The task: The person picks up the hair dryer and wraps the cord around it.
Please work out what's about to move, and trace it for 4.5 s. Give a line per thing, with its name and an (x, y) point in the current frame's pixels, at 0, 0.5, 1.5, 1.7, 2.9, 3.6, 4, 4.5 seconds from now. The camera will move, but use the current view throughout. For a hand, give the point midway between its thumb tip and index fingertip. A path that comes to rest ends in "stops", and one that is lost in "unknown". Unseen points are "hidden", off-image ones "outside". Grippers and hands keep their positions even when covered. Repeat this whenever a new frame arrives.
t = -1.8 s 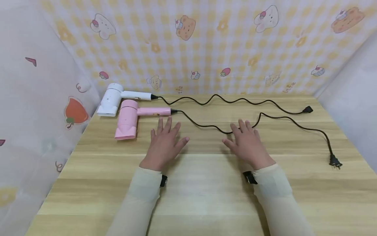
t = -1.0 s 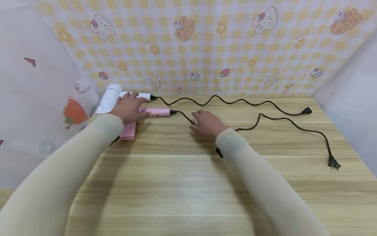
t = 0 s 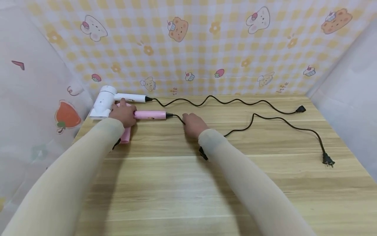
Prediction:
pink hair dryer with black cord: (143, 115) (155, 113) (183, 125) stops
left hand: (133, 116) (144, 114) (169, 128) (169, 127) (169, 124) (171, 124) stops
right hand: (182, 120) (199, 119) (221, 132) (221, 132) (211, 139) (217, 126) (220, 121) (226, 120)

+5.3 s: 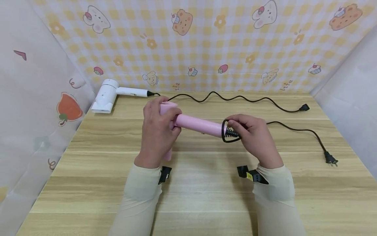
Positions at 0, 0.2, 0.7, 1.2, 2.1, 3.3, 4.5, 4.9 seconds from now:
pink hair dryer with black cord: (188, 122) (188, 121) (181, 117) (180, 117) (179, 116) (184, 119) stops
left hand: (176, 120) (175, 119) (168, 117) (167, 115) (165, 115) (172, 116) (176, 119) (175, 118)
right hand: (226, 122) (226, 126) (221, 137) (218, 134) (217, 136) (225, 121) (223, 121) (222, 125)

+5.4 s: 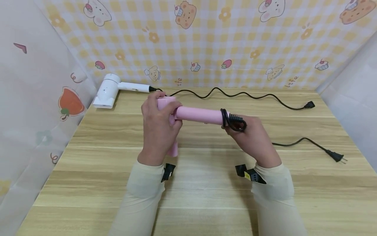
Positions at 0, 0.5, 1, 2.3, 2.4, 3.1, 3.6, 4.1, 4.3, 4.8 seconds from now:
right hand: (223, 128) (217, 129) (213, 135) (225, 123) (225, 122) (229, 117) (231, 115) (232, 114) (233, 114) (230, 117)

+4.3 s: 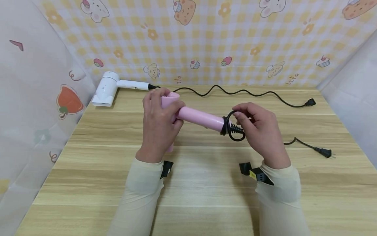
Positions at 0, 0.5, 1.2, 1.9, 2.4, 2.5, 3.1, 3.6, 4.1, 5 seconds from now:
pink hair dryer with black cord: (190, 115) (191, 116) (187, 112) (183, 109) (180, 108) (180, 109) (181, 109) (184, 111) (181, 110) (186, 111)
left hand: (179, 110) (182, 111) (176, 109) (171, 108) (168, 106) (168, 107) (169, 107) (172, 108) (169, 107) (175, 107)
right hand: (232, 112) (230, 115) (227, 126) (216, 129) (212, 131) (211, 133) (218, 132) (223, 134) (220, 127) (228, 113)

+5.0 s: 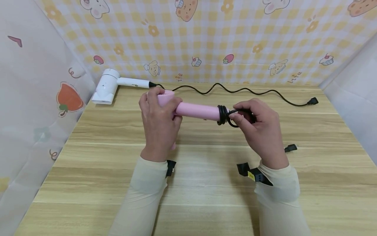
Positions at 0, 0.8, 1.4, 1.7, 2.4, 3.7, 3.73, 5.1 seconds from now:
pink hair dryer with black cord: (187, 109) (189, 111) (191, 112) (192, 114) (194, 115) (190, 110) (190, 110) (184, 108)
left hand: (177, 105) (179, 106) (181, 108) (182, 110) (184, 111) (179, 107) (178, 107) (172, 105)
right hand: (231, 112) (233, 115) (233, 109) (234, 112) (230, 114) (223, 127) (223, 127) (222, 131)

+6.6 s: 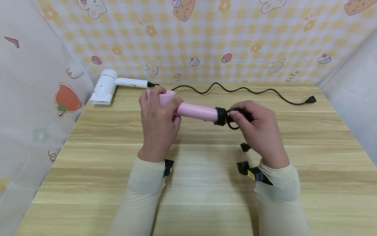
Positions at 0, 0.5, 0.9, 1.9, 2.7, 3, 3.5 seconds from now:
pink hair dryer with black cord: (188, 111) (190, 112) (192, 115) (190, 112) (185, 107) (181, 105) (181, 105)
left hand: (176, 106) (179, 107) (183, 109) (179, 107) (174, 105) (171, 104) (170, 104)
right hand: (229, 113) (233, 110) (232, 111) (223, 118) (217, 124) (214, 128) (213, 136)

